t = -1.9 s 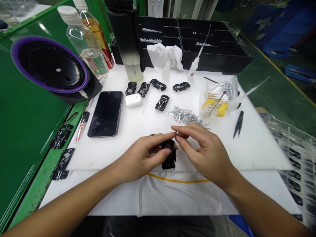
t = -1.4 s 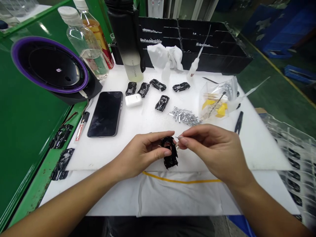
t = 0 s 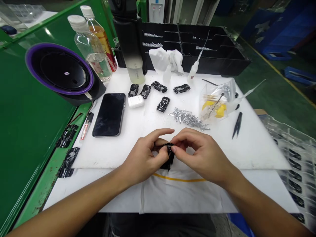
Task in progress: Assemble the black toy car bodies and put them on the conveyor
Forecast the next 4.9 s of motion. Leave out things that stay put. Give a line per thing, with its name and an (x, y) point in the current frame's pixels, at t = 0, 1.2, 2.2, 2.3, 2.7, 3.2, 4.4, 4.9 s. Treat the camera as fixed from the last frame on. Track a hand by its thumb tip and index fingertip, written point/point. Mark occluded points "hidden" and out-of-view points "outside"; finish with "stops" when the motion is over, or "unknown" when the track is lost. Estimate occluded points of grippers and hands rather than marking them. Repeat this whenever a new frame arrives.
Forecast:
black toy car body: (167, 157) (168, 140) (170, 140) (170, 140) (170, 144) (168, 174) (173, 184) (175, 181)
small silver part: (169, 145) (177, 135) hidden hidden hidden hidden hidden hidden
black tweezers: (238, 124) (238, 124) (238, 124) (238, 124) (238, 124) (238, 124) (218, 183) (223, 188)
left hand: (167, 148)/(174, 132) (171, 150)/(179, 138) (166, 149)/(182, 138) (166, 148)/(182, 138) (165, 152)/(181, 143) (163, 180)/(178, 170) (168, 196)/(183, 181) (172, 190)/(181, 181)
right hand: (172, 147)/(170, 146) (178, 140)/(183, 136) (181, 145)/(183, 140) (180, 145)/(182, 140) (210, 123)/(204, 130) (253, 108)/(264, 100) (196, 178)/(196, 177) (194, 183)/(194, 180)

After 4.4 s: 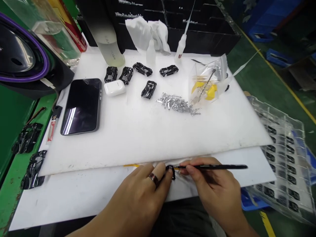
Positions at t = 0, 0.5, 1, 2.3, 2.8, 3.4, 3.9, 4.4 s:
black tweezers: (210, 167) (213, 171) (214, 172) (217, 180) (213, 173) (228, 112) stops
white glue bottle with long nozzle: (223, 86) (223, 86) (223, 86) (223, 86) (223, 86) (223, 86) (223, 86) (251, 127)
left hand: (160, 187)/(174, 170) (162, 182)/(172, 170) (163, 182)/(173, 169) (162, 187)/(175, 170) (161, 185)/(176, 171) (164, 179)/(173, 174) (163, 179)/(172, 176) (167, 180)/(176, 174)
right hand: (187, 165)/(188, 165) (186, 170)/(185, 168) (186, 171)/(186, 169) (186, 178)/(186, 179) (190, 175)/(191, 174) (224, 106)/(233, 100) (220, 84)/(232, 81) (250, 120)/(242, 115)

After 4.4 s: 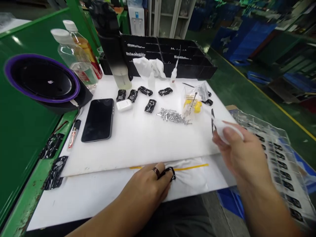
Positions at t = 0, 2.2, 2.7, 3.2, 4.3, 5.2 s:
white glue bottle with long nozzle: (227, 132) hidden hidden hidden hidden (206, 105)
thin metal rod: (193, 103) (193, 103) (193, 103) (193, 103) (198, 98) (188, 157)

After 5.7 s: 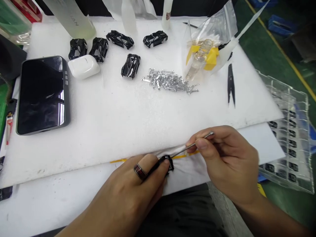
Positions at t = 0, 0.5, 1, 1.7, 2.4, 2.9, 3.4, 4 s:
black toy car body: (161, 166) (161, 166) (161, 166) (161, 166) (161, 164) (159, 166) (143, 200) (152, 194)
thin metal rod: (192, 145) (194, 147) (192, 149) (202, 148) outside (211, 41) stops
left hand: (164, 178)/(173, 163) (162, 178)/(172, 162) (163, 179)/(173, 161) (163, 177)/(174, 163) (158, 173)/(168, 169) (159, 177)/(172, 170) unknown
right hand: (196, 140)/(199, 141) (196, 139)/(201, 142) (193, 143)/(196, 145) (211, 141)/(213, 143) unknown

